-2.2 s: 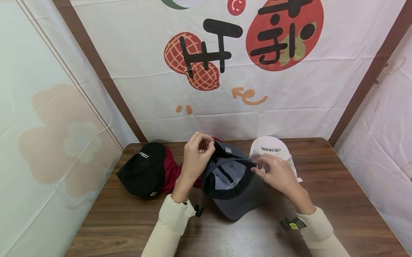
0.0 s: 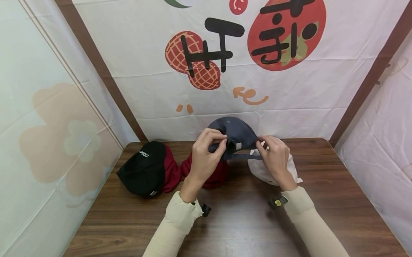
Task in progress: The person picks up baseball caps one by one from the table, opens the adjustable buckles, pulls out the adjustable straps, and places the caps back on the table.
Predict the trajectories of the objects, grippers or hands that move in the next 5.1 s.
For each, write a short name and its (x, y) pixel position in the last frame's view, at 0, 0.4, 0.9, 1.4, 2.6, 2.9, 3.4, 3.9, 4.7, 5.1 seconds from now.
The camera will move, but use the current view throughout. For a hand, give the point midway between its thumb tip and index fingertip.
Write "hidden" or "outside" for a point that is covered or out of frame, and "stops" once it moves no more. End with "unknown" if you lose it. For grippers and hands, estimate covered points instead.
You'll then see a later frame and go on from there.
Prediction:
blue-gray baseball cap: (233, 137) (237, 139) (246, 145) (252, 156) stops
left hand: (218, 139) (225, 146) (235, 156) (242, 169) (234, 164) (229, 164) (218, 162) (206, 164) (197, 174) (196, 178)
right hand: (250, 139) (253, 140) (259, 143) (266, 150) (263, 148) (258, 149) (243, 153) (222, 168) (213, 176) (216, 181)

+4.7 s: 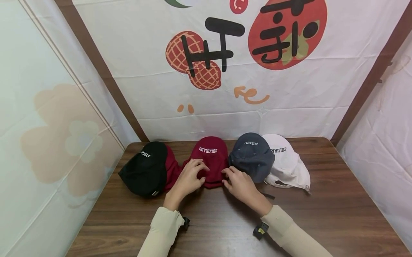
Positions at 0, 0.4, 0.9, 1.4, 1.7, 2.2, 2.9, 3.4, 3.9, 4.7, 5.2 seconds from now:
maroon baseball cap: (209, 161) (209, 162) (210, 161) (210, 161) (209, 162) (208, 164) (208, 169) (210, 170) (211, 173) (213, 175) (217, 176)
left hand: (198, 174) (198, 178) (197, 174) (196, 166) (195, 163) (194, 159) (197, 155) (198, 154) (199, 153) (201, 153) (204, 153)
right hand: (215, 176) (217, 180) (217, 178) (215, 174) (215, 171) (216, 169) (219, 166) (224, 167) (224, 173) (227, 170) (230, 167)

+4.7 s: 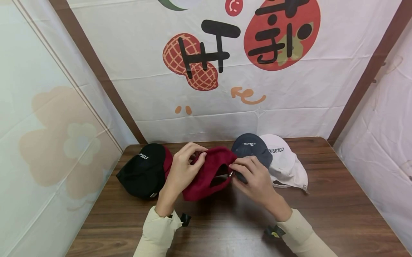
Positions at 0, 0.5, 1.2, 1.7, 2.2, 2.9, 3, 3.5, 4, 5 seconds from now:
maroon baseball cap: (208, 173) (211, 173) (225, 185) (230, 185) (236, 191) (236, 194) (236, 194) (238, 194) (240, 197) (238, 199)
left hand: (198, 153) (201, 153) (212, 155) (212, 151) (225, 160) (223, 159) (222, 159) (230, 157) (236, 161) (234, 160)
right hand: (224, 169) (226, 166) (230, 164) (239, 157) (240, 155) (240, 154) (239, 155) (241, 156) (237, 158) (236, 160)

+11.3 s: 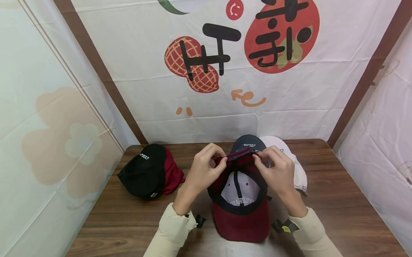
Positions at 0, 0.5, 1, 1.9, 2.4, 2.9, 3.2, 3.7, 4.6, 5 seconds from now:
maroon baseball cap: (239, 198) (240, 198) (241, 198) (243, 199) (241, 198) (238, 197) (234, 193) (226, 185) (214, 179) (208, 172)
left hand: (217, 158) (219, 161) (221, 162) (233, 168) (225, 163) (218, 156) (214, 154) (205, 149) (197, 144) (192, 142)
right hand: (248, 156) (248, 154) (247, 154) (247, 156) (244, 157) (240, 158) (239, 162) (238, 165) (231, 175) (225, 171)

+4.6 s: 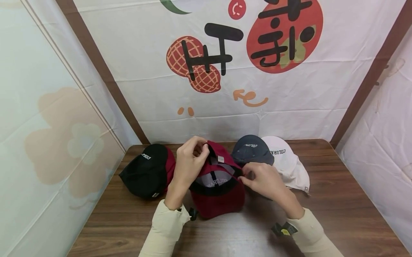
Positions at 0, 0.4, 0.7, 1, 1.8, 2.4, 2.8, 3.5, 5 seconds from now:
maroon baseball cap: (216, 179) (210, 172) (207, 161) (206, 156) (206, 145) (207, 143) (208, 145) (208, 159) (210, 162)
left hand: (198, 145) (193, 143) (190, 139) (189, 138) (194, 139) (196, 142) (198, 148) (203, 165) (199, 169)
right hand: (233, 175) (227, 172) (222, 165) (221, 160) (221, 150) (223, 146) (224, 146) (219, 147) (219, 159)

